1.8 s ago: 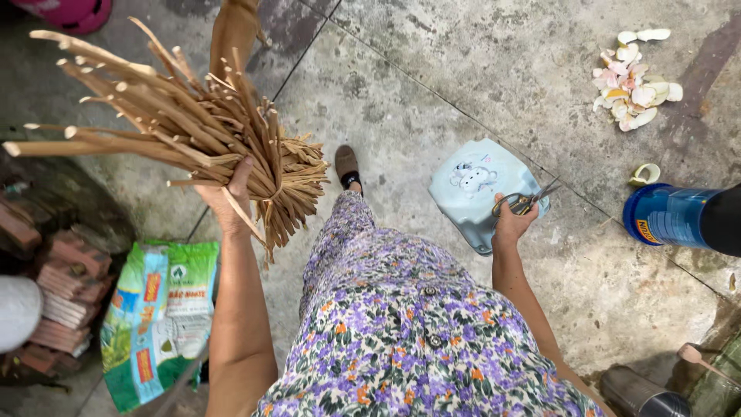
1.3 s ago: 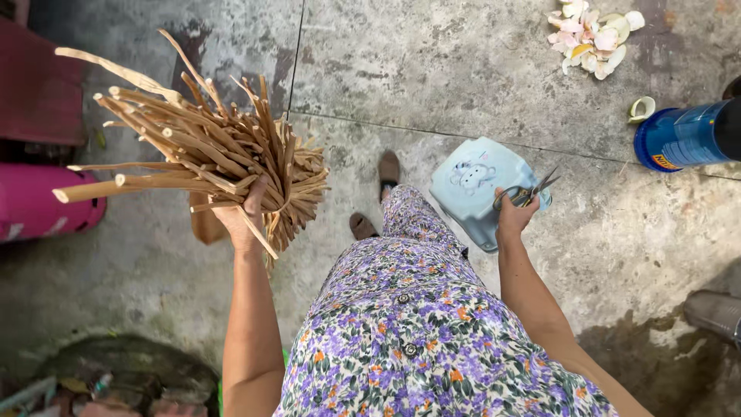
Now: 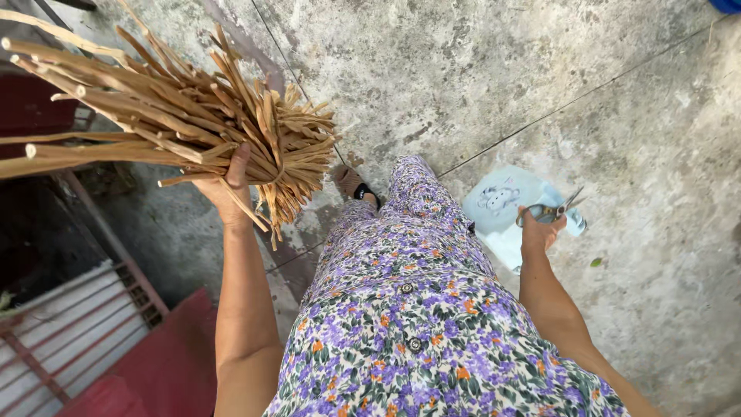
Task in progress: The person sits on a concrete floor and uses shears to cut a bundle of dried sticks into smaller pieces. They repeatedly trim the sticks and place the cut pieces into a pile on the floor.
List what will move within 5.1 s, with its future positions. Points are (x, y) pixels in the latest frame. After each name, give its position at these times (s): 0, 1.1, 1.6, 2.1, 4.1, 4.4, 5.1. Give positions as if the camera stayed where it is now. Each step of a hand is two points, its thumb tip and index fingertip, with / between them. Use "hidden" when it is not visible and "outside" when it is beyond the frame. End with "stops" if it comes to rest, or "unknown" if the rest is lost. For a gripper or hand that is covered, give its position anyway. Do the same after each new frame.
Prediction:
bundle of dried stalks: (214, 133) outside outside outside hidden outside outside
metal shears: (553, 212) (495, 222) (430, 244) hidden (548, 130) (620, 86) outside
light blue plastic stool: (512, 212) (481, 209) (430, 232) (489, 195) (384, 54) stops
left hand: (246, 147)/(209, 137) (266, 1)/outside outside outside unknown
right hand: (519, 205)/(570, 213) (464, 209)/(506, 229) (406, 231)/(440, 250) (429, 198)/(450, 193) (528, 135)/(530, 138) (641, 55)/(630, 58) outside

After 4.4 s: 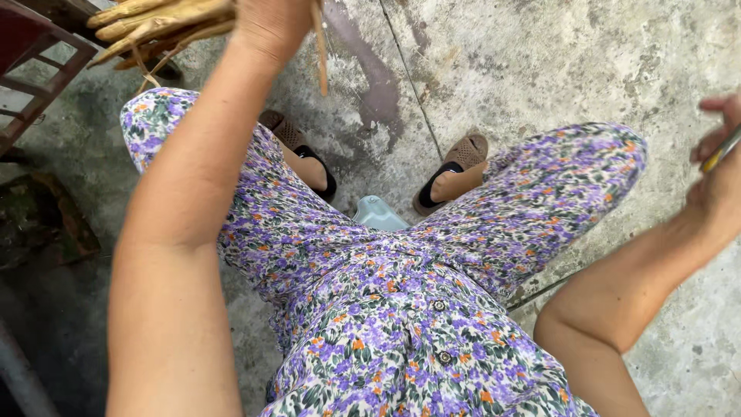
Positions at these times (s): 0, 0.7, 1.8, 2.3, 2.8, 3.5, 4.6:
bundle of dried stalks: (208, 14) (421, 56) (426, 74) (414, 81) (415, 83) (416, 86) (435, 78)
metal shears: (724, 148) (496, 93) (474, 94) (486, 87) (461, 78) (491, 86) (492, 71)
left hand: (289, 19)/outside (450, 17)/outside (438, 73)/(418, 48) (403, 59)/(427, 44) unknown
right hand: (738, 106)/(711, 113) (477, 94)/(483, 83) (442, 112)/(455, 90) (457, 90)/(471, 67) (437, 68)/(457, 40) (448, 88)/(478, 73) (454, 74)/(485, 70)

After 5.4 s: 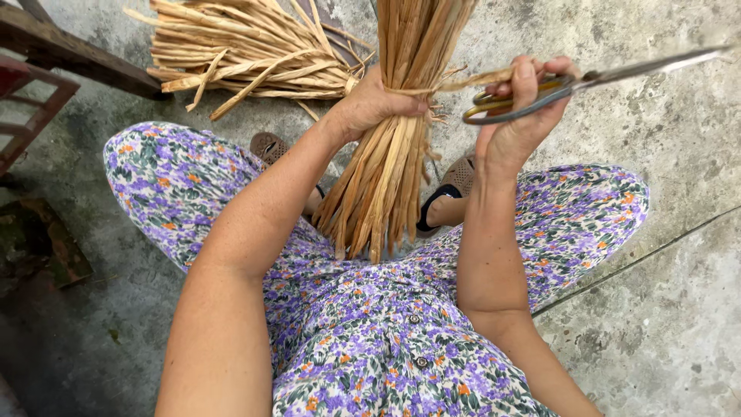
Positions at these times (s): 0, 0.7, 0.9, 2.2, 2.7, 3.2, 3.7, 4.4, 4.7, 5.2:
bundle of dried stalks: (403, 93) (383, 70) (370, 69) (409, 91) (405, 90) (392, 90) (388, 89) (391, 86) (357, 62) (375, 83)
metal shears: (573, 83) (527, 78) (492, 80) (471, 78) (476, 79) (458, 69) (457, 74) (459, 84) (494, 81) (476, 84)
left hand: (421, 111)/(422, 78) (404, 81)/(397, 46) (396, 70)/(392, 45) (430, 99)/(431, 60) (421, 104)/(431, 76) (404, 101)/(420, 68) (406, 103)/(417, 66) (405, 91)/(411, 65) (383, 53)/(379, 27) (397, 92)/(399, 53)
right hand: (522, 64)/(544, 63) (477, 86)/(499, 70) (453, 85)/(468, 73) (438, 83)/(471, 64) (441, 88)/(476, 68) (423, 95)/(449, 65) (420, 93)/(449, 66) (422, 97)/(443, 83) (463, 81)/(477, 66) (436, 79)/(460, 67)

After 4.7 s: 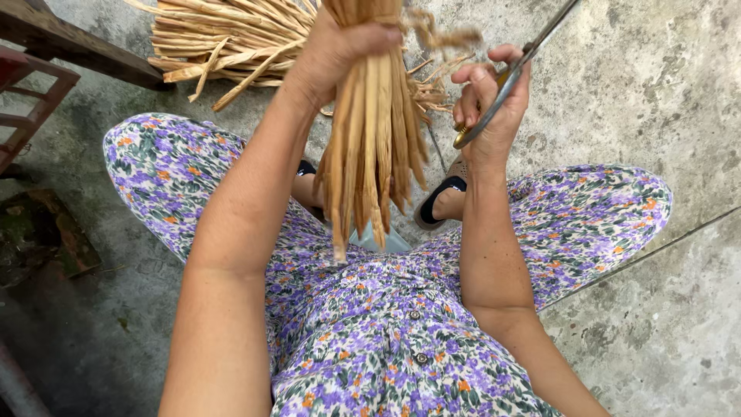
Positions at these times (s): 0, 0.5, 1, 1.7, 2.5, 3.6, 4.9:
bundle of dried stalks: (368, 52) (386, 73) (375, 45) (409, 76) (369, 75) (262, 106) (256, 156)
metal shears: (512, 72) (492, 75) (568, 105) (648, 144) hidden (393, 114) (383, 99)
left hand: (395, 42)/(391, 15) (409, 83)/(411, 42) (366, 41)/outside (412, 63)/(431, 25) (367, 105)/(389, 64) (255, 104)/(231, 82) (272, 100)/(269, 97)
right hand: (478, 72)/(493, 56) (450, 70)/(475, 56) (510, 106)/(541, 102) (627, 110)/(649, 122) (476, 106)/(481, 101) (376, 112)/(377, 108) (362, 106)/(363, 98)

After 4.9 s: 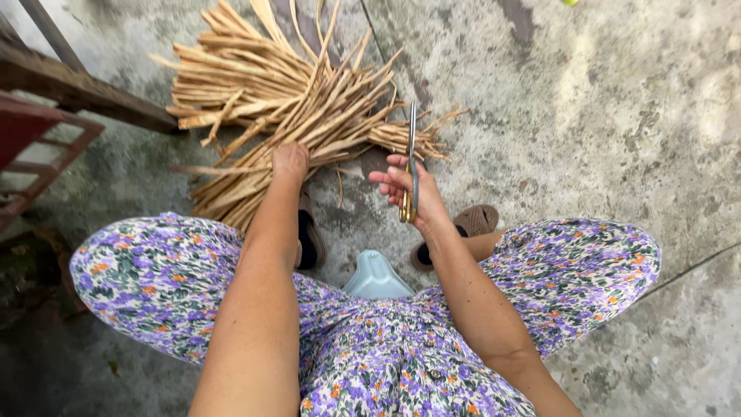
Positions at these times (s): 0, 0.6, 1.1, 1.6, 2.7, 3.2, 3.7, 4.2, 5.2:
metal shears: (411, 162) (421, 153) (476, 174) (501, 171) (343, 269) (317, 301) (293, 320) (383, 227) (460, 219)
light blue plastic stool: (376, 278) (376, 278) (376, 278) hidden (362, 289) (315, 333) (294, 342) (348, 299) (348, 299)
small bunch of dried stalks: (272, 167) (307, 89) (370, 132) hidden (266, 30) (304, 43) (314, 60) (363, 116) (386, 140)
left hand: (302, 155)/(299, 152) (317, 79)/(311, 82) (387, 121)/(398, 116) (508, 112)/(511, 113) (265, 29)/(282, 45) (307, 41)/(320, 59) (320, 57)/(333, 73) (418, 55)/(422, 70) (399, 153)/(384, 161)
right hand: (392, 169)/(392, 160) (401, 155)/(400, 145) (457, 163)/(454, 151) (488, 149)/(484, 152) (342, 281)/(350, 267) (317, 319)/(331, 303) (298, 326)/(302, 325) (375, 232)/(383, 231) (444, 223)/(449, 211)

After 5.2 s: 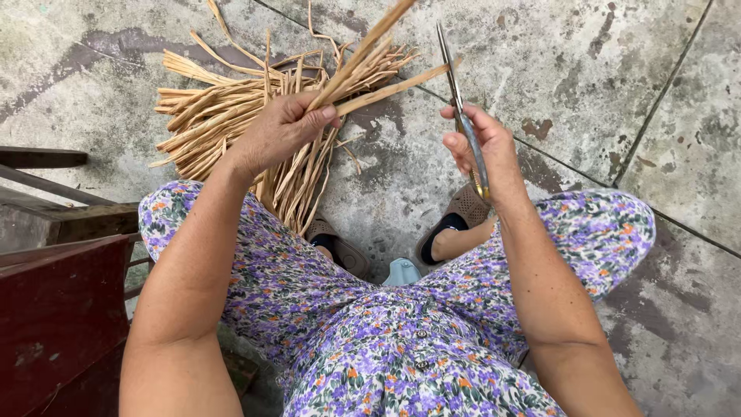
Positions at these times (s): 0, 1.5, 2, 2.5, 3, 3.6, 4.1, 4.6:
metal shears: (462, 116) (450, 141) (440, 148) (485, 112) (398, 157) (479, 110) (601, 105) (585, 85)
small bunch of dried stalks: (315, 110) (323, 126) (324, 131) (303, 104) (373, 145) (443, 117) (487, 88) (462, 130)
left hand: (334, 113)/(335, 128) (334, 110)/(335, 137) (342, 119)/(339, 140) (336, 93)/(332, 98) (355, 54)/(375, 78) (439, 140)/(447, 139) (475, 131)/(472, 134) (437, 194)/(426, 170)
right hand: (444, 135)/(446, 115) (431, 161)/(438, 138) (421, 174)/(427, 144) (451, 126)/(462, 111) (368, 177)/(379, 146) (452, 107)/(466, 92) (591, 107)/(595, 89) (574, 93)/(570, 81)

